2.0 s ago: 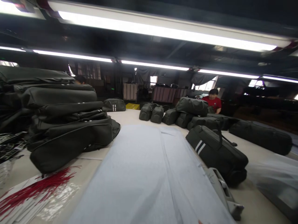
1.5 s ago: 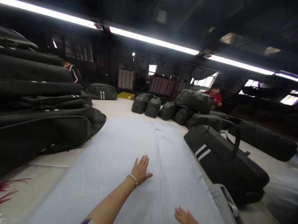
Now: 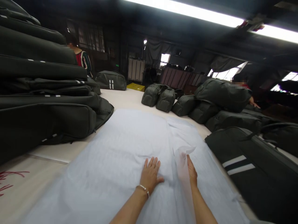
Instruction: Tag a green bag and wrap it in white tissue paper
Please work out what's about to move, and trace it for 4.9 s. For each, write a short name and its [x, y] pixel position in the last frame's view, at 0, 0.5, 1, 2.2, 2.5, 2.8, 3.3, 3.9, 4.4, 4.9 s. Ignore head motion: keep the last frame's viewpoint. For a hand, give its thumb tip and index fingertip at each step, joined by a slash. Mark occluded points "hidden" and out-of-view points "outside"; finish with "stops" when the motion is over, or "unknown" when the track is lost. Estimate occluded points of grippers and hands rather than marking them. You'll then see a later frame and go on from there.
white tissue paper sheet: [147, 165] [148, 161] [146, 159] [148, 154] [146, 155] [146, 155] [149, 155] stops
left hand: [164, 178]/[160, 162] [132, 149]/[137, 150] [134, 153]/[135, 146] [154, 173]/[153, 156] [144, 163]/[145, 164] [133, 170]/[136, 170] [156, 153]/[152, 145] [155, 145]/[153, 139] [158, 148]/[156, 141] unknown
right hand: [186, 155]/[182, 157] [173, 144]/[171, 146] [159, 157]/[158, 147] [161, 158]/[162, 149] [159, 156]/[160, 148] [154, 159]/[155, 149] [156, 152]/[153, 150] [154, 153]/[152, 145] [154, 154]/[151, 146] [157, 154]/[154, 147]

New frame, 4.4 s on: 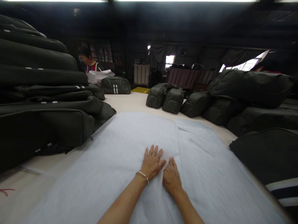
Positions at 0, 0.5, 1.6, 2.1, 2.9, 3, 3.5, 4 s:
white tissue paper sheet: [158, 166] [158, 165] [159, 169] [158, 168] [155, 168] [153, 168] [158, 176] [158, 173]
right hand: [161, 167]/[157, 156] [165, 167]/[162, 158] [172, 181]/[172, 166] [166, 167]/[166, 156] [166, 162]/[164, 155] [167, 159]/[166, 153] [194, 200]/[198, 184] [193, 196]/[198, 186]

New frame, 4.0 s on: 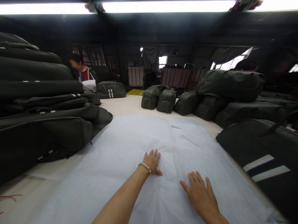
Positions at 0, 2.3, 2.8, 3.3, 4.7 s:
white tissue paper sheet: [154, 168] [157, 179] [150, 176] [150, 172] [146, 165]
left hand: [162, 175]/[160, 153] [161, 169]/[160, 151] [166, 176]/[161, 151] stops

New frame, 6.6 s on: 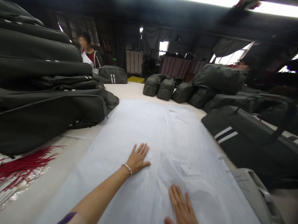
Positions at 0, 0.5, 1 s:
white tissue paper sheet: [151, 159] [148, 161] [144, 200]
left hand: [151, 163]/[149, 148] [143, 185]/[145, 163] outside
right hand: [166, 213]/[171, 193] [172, 205]/[169, 187] unknown

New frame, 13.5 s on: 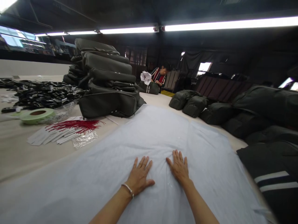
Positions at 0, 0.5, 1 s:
left hand: [154, 182]/[152, 162] [157, 189]/[156, 166] outside/[125, 197]
right hand: [168, 158]/[174, 152] [173, 161]/[180, 154] outside/[155, 209]

